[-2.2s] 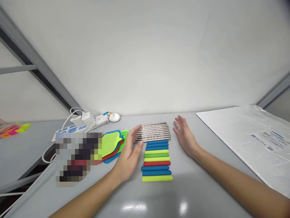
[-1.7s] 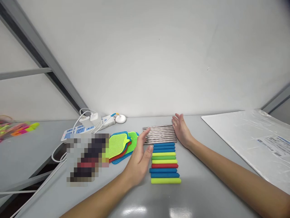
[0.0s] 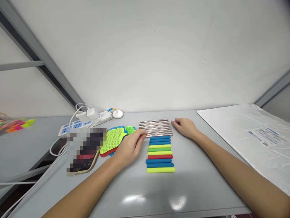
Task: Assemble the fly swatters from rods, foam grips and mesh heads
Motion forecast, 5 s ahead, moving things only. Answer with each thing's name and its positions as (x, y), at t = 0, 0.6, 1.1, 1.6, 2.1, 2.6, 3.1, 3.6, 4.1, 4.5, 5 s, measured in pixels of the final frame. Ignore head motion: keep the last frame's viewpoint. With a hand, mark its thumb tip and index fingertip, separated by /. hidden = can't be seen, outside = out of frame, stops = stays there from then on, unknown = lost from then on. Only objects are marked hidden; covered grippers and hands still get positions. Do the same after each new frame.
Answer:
lime-yellow foam grip: (161, 170) (161, 170) (162, 173) (163, 180) (148, 142) (141, 148) (141, 152) (146, 152) (136, 148) (137, 152) (147, 145)
telescopic metal rod: (154, 120) (154, 120) (150, 122) (157, 109) (173, 124) (179, 131) (177, 137) (169, 146) (167, 143) (165, 148) (164, 139)
left hand: (144, 137)/(147, 137) (156, 157)/(154, 157) (167, 183)/(157, 176) (167, 183)/(160, 177) (151, 147)/(151, 142) (150, 147)/(139, 152) (148, 149)/(137, 156) (150, 152)/(142, 156) (118, 127)/(136, 132) (123, 134)/(141, 138) (149, 141)/(147, 147)
right hand: (173, 122)/(178, 128) (173, 120)/(174, 124) (153, 120)/(153, 122) (162, 113)/(162, 111) (174, 129)/(174, 126) (179, 134)/(179, 133) (177, 138)/(177, 138) (159, 151)/(160, 150) (160, 144)/(164, 146) (152, 153)/(160, 154) (164, 144)/(164, 142)

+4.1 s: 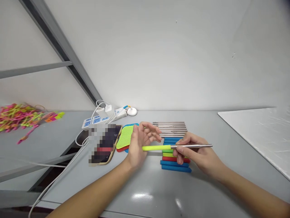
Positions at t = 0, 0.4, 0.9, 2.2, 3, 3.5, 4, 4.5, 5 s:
lime-yellow foam grip: (157, 148) (159, 153) (167, 146) (131, 114) (167, 148) (162, 144) stops
telescopic metal rod: (191, 147) (189, 152) (187, 141) (137, 104) (184, 139) (178, 136) stops
lime-yellow mesh swatter head: (126, 136) (126, 136) (126, 136) hidden (221, 116) (214, 120) (217, 119) (215, 120) (214, 120)
left hand: (137, 124)/(153, 130) (141, 132)/(158, 137) (166, 141)/(163, 147) (133, 116)/(134, 118) (169, 151)/(171, 151) (165, 146)/(169, 143) stops
right hand: (179, 146)/(184, 149) (170, 155)/(178, 156) (183, 146)/(182, 144) (130, 151)/(127, 142) (208, 126)/(204, 131) (205, 128)/(208, 141) (204, 127)/(208, 143) (204, 128)/(205, 140) (202, 128)/(207, 142)

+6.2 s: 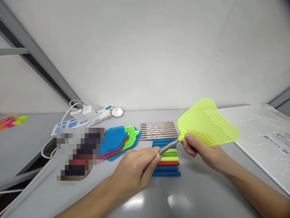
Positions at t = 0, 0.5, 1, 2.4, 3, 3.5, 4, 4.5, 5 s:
lime-yellow foam grip: (157, 156) hidden hidden hidden (108, 151) (90, 141) (96, 151) (104, 143) hidden
telescopic metal rod: (169, 147) (165, 148) (178, 132) (200, 124) (218, 131) (221, 115) (221, 122) (228, 118) (218, 120)
lime-yellow mesh swatter head: (207, 124) (199, 130) hidden outside outside outside outside outside hidden
left hand: (157, 160)/(161, 161) (159, 158)/(156, 158) (149, 147)/(142, 151) (149, 144)/(142, 146) (154, 146)/(144, 149) (138, 135)/(127, 138) (145, 140)/(133, 143) (141, 135)/(133, 139) (144, 140)/(134, 143)
right hand: (186, 134)/(190, 152) (175, 143)/(182, 156) unknown

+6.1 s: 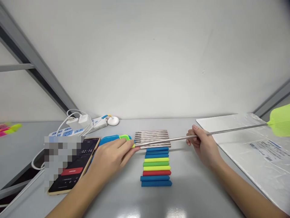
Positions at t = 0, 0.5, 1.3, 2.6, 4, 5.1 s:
lime-yellow foam grip: (133, 146) (127, 144) (116, 140) (134, 154) (134, 154) (140, 156)
telescopic metal rod: (200, 135) (205, 139) (177, 130) (167, 151) (161, 152) (154, 152)
lime-yellow mesh swatter head: (281, 121) (288, 119) (240, 121) (226, 145) (215, 148) (187, 146)
left hand: (136, 149)/(131, 149) (141, 156)/(136, 154) (125, 138)/(111, 146) (143, 156)/(130, 159) (144, 157)/(128, 161) (144, 158)/(131, 163)
right hand: (193, 126)/(197, 141) (190, 131)/(196, 149) (191, 133)/(195, 134) (174, 152)/(174, 152) (179, 153)/(180, 159) (181, 144)/(178, 138)

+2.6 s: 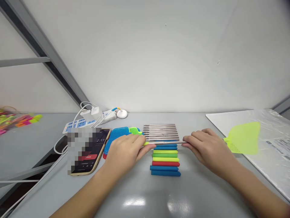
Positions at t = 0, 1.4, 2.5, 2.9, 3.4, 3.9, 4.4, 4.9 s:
lime-yellow foam grip: (145, 144) (145, 142) (149, 145) (153, 145) (156, 165) (230, 175) (225, 170) (221, 170)
telescopic metal rod: (177, 142) (170, 144) (164, 143) (167, 143) (169, 143) (211, 132) (208, 138) hidden
lime-yellow mesh swatter head: (244, 138) (230, 141) (198, 138) (199, 136) (188, 108) (200, 112) (195, 119) (194, 121)
left hand: (153, 145)/(140, 149) (154, 147)/(139, 150) (154, 148)/(141, 152) (155, 147)/(150, 150) (162, 150)/(166, 165) (166, 169)/(168, 169) (169, 181)/(159, 173) (165, 178)/(158, 172)
right hand: (183, 144)/(184, 144) (189, 145)/(189, 150) (191, 136)/(188, 131) (195, 135)/(191, 128) (184, 153)/(174, 136) (206, 135)/(203, 138) (204, 140)/(204, 138) (194, 128)/(195, 130)

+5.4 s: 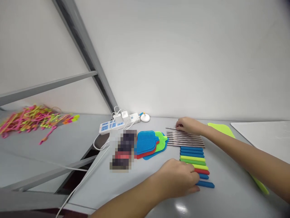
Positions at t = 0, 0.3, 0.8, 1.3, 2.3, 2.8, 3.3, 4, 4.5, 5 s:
blue foam grip: (203, 183) (206, 191) (203, 168) (193, 159) (187, 153) (183, 162) (184, 156) (139, 118) (156, 128) (186, 152)
telescopic metal rod: (180, 130) (180, 127) (254, 144) (237, 147) (210, 151) (198, 159) (193, 154) (149, 103) (170, 114) (202, 144)
blue mesh swatter head: (147, 141) (147, 141) (147, 141) (147, 141) (147, 141) (147, 141) (147, 141) (147, 149) (163, 157) (259, 132)
left hand: (200, 192)/(191, 182) (202, 196)/(193, 188) (195, 155)/(188, 156) (197, 155)/(192, 157) (190, 157)/(184, 149) (189, 155)/(189, 154) (190, 154)/(184, 153) (145, 118)/(143, 121) (162, 128)/(158, 129) (188, 153)/(180, 156)
right hand: (178, 128)/(178, 130) (180, 127)/(180, 128) (243, 144)/(252, 145) (238, 142)/(240, 143) (210, 156)/(204, 152) (206, 164)/(204, 166) (196, 156)/(194, 159) (145, 164)/(140, 145) (178, 158)/(165, 158) (253, 142)/(247, 151)

